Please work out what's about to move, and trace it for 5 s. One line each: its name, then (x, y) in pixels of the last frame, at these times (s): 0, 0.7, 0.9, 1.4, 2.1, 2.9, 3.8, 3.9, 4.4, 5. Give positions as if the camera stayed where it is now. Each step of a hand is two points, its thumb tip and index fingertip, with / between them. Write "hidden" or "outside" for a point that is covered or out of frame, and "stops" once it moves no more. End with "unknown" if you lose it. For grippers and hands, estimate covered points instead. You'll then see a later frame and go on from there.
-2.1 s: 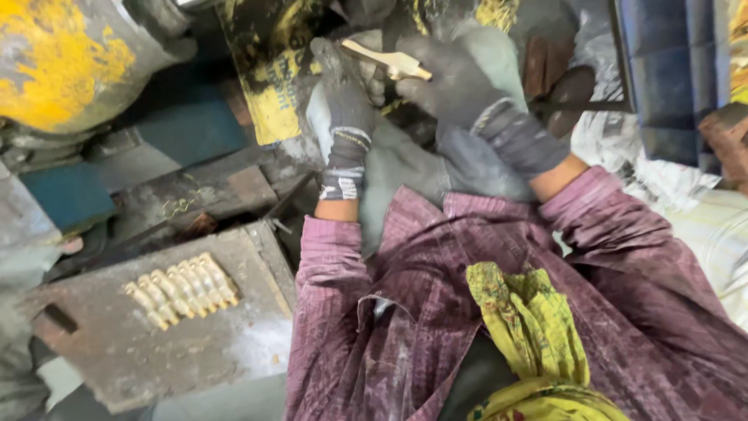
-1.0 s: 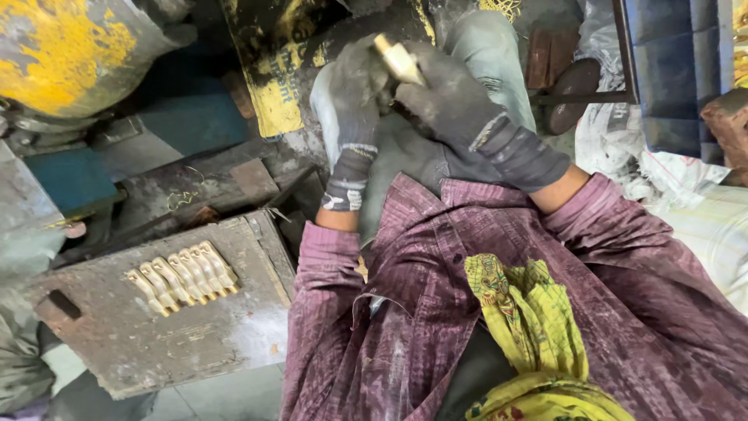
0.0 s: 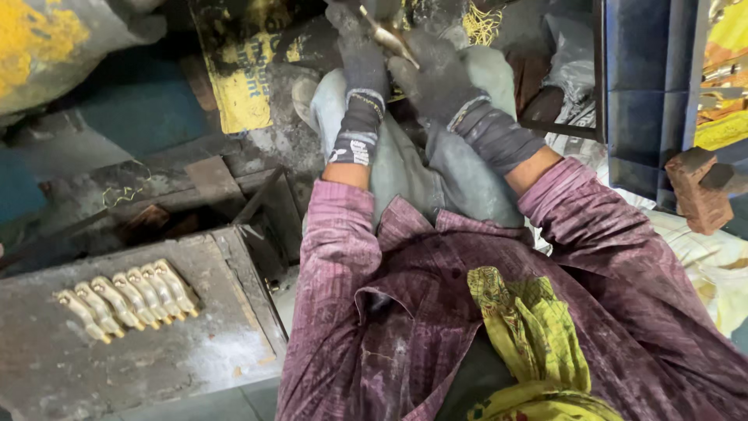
brass lever handle: (389, 39) (393, 37) (399, 36) (380, 55) (399, 93) (410, 89) (414, 16) (411, 19) stops
left hand: (389, 31)/(371, 12) (385, 34)/(398, 20) (397, 24)/(405, 18) (329, 42)/(342, 24) (331, 86)/(348, 69) (354, 81)/(357, 62) (401, 24)/(386, 7) (401, 22)/(387, 8) (388, 18)/(404, 19) (392, 21)/(396, 23)
right hand: (394, 67)/(388, 41) (391, 55)/(386, 31) (392, 54)/(395, 43) (393, 84)/(391, 58) (418, 115)/(415, 78) (422, 109)/(433, 71) (417, 31)/(411, 21) (422, 40)/(418, 33) (410, 34)/(404, 20) (411, 37)/(415, 17)

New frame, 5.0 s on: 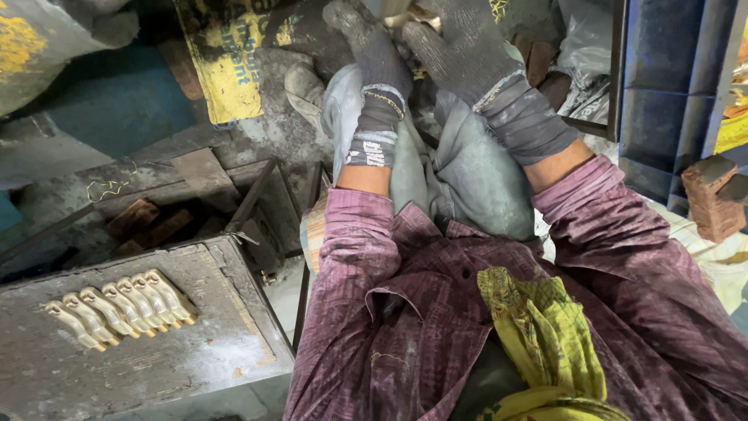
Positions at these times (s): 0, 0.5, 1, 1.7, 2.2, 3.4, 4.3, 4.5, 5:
brass lever handle: (411, 16) (388, 50) (397, 78) (458, 84) (389, 91) (389, 23) (375, 34) (375, 62) (383, 49)
left hand: (390, 9)/(394, 10) (328, 33)/(334, 11) (327, 72)/(326, 49) (376, 96)/(379, 73) (339, 67)/(315, 33) (357, 25)/(349, 10) (317, 17)/(345, 28) (338, 66)/(315, 27) (343, 42)/(326, 12)
right hand: (412, 35)/(416, 12) (402, 76)/(396, 51) (419, 110)/(417, 65) (440, 110)/(432, 79) (416, 143)/(422, 88) (404, 46)/(397, 24) (396, 55)/(389, 32) (410, 95)/(405, 51) (415, 84)/(406, 47)

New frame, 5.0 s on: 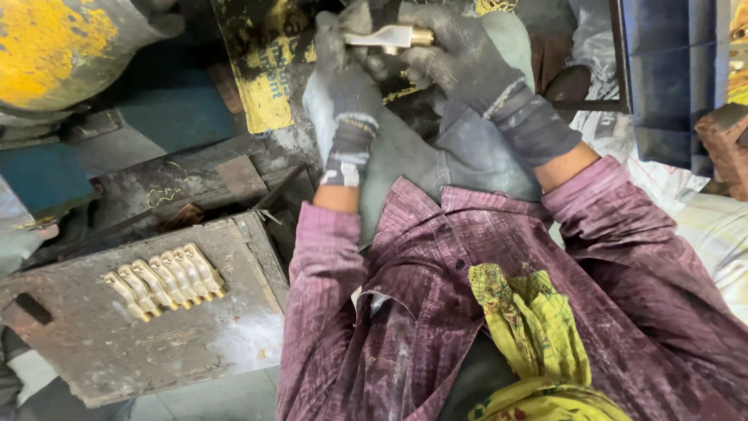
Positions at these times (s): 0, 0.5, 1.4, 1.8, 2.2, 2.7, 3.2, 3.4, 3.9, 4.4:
brass lever handle: (388, 37) (393, 11) (394, 18) (379, 24) (378, 52) (372, 36) (352, 27) (351, 26) (349, 28) (344, 36)
left hand: (357, 42)/(342, 17) (362, 12)/outside (372, 21)/outside (362, 39)/(353, 25) (339, 70)/(305, 35) (345, 56)/(328, 25) (332, 28)/(327, 2) (331, 30)/(325, 3) (329, 33)/(320, 9) (335, 43)/(317, 15)
right hand: (411, 55)/(401, 23) outside/(410, 20) (424, 7)/(419, 25) (417, 22)/(409, 35) (426, 44)/(403, 32) (389, 37)/(382, 24) (354, 38)/(346, 40) (348, 37)/(342, 39) (350, 31)/(345, 24) (343, 44)/(358, 51)

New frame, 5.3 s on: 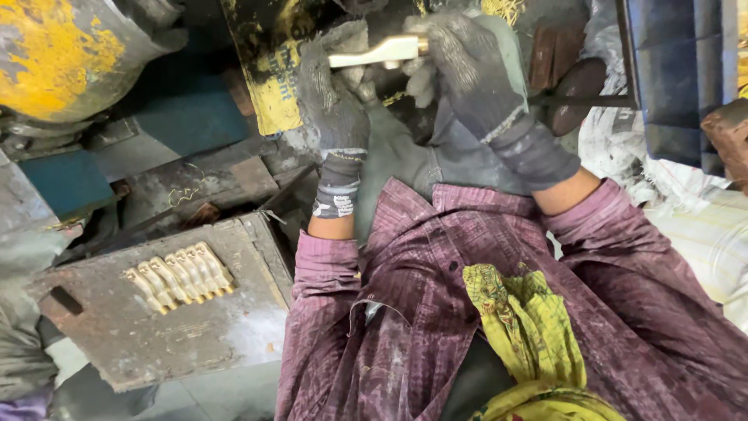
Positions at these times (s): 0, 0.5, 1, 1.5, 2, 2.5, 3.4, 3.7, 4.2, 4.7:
brass lever handle: (380, 53) (385, 56) (388, 18) (395, 13) (392, 15) (390, 11) (367, 57) (369, 56) (377, 46) (371, 18)
left hand: (336, 78)/(315, 50) (334, 72)/(325, 47) (379, 24)/(373, 2) (368, 20)/outside (360, 6)/(388, 11) (363, 9)/(376, 2) (320, 76)/(301, 46) (331, 73)/(315, 41) (334, 16)/outside outside
right hand: (433, 41)/(417, 28) (442, 57)/(433, 35) (423, 36)/(411, 5) (424, 2)/(413, 34) (419, 1)/(412, 21) outside/(405, 18) (411, 48)/(387, 33) (408, 65)/(381, 45) (380, 73)/(389, 58) (373, 51)/(365, 34)

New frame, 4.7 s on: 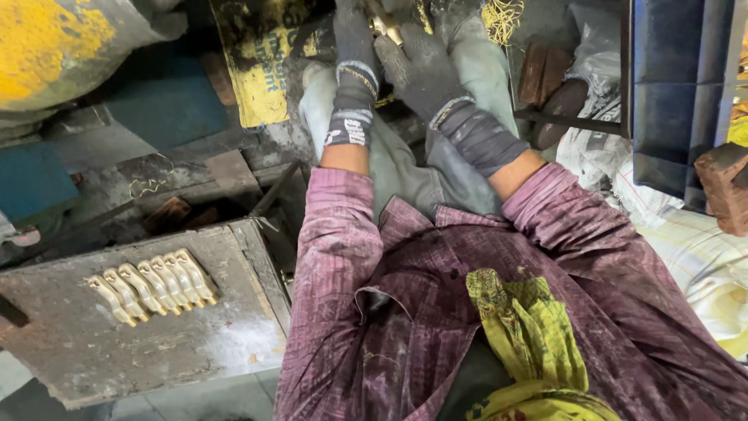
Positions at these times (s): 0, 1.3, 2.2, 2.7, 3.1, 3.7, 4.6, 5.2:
brass lever handle: (383, 23) (391, 29) (392, 23) (387, 75) (389, 76) (400, 23) (403, 32) (405, 29)
left hand: outside (382, 1)/(403, 6) outside (320, 62)/(345, 46) (321, 58)/(340, 41) (360, 5)/(378, 11) (380, 26)/(374, 4) (367, 17)/(389, 22)
right hand: (386, 61)/(381, 42) (376, 38)/(394, 46) (389, 41)/(392, 38) (419, 113)/(417, 73) (422, 116)/(418, 80) (432, 15)/(426, 13) (423, 40)/(430, 8) (433, 33)/(434, 2)

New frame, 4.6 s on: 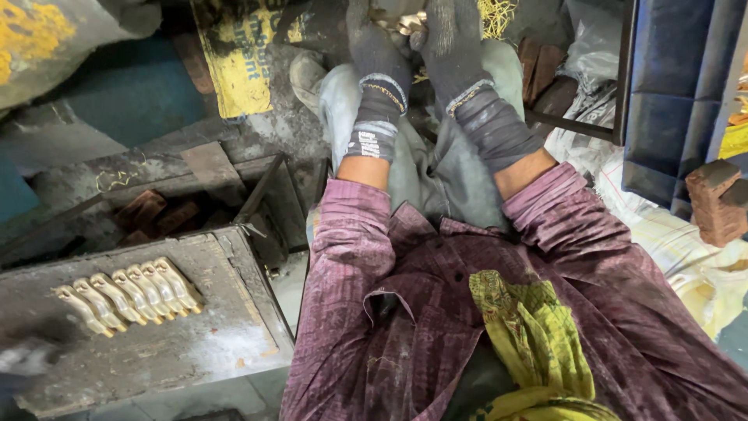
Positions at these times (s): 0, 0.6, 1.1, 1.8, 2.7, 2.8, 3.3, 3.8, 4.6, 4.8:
brass lever handle: (402, 23) (404, 20) (384, 59) (399, 36) (402, 16) (404, 15) (397, 15) (387, 61) (396, 52) (402, 23)
left hand: (377, 16)/outside (363, 5)/(387, 12) (318, 51)/(347, 43) (350, 17)/(371, 10) outside/(381, 8) outside/(384, 7) (366, 12)/outside (348, 74)/(303, 41) (316, 40)/(345, 27) outside
right hand: (423, 33)/outside (432, 25)/outside (437, 61)/(421, 37) (449, 67)/(441, 29) (425, 22)/outside (426, 23)/outside (413, 13)/(406, 14) (456, 66)/(430, 67) (442, 80)/(427, 40) (451, 28)/(431, 20)

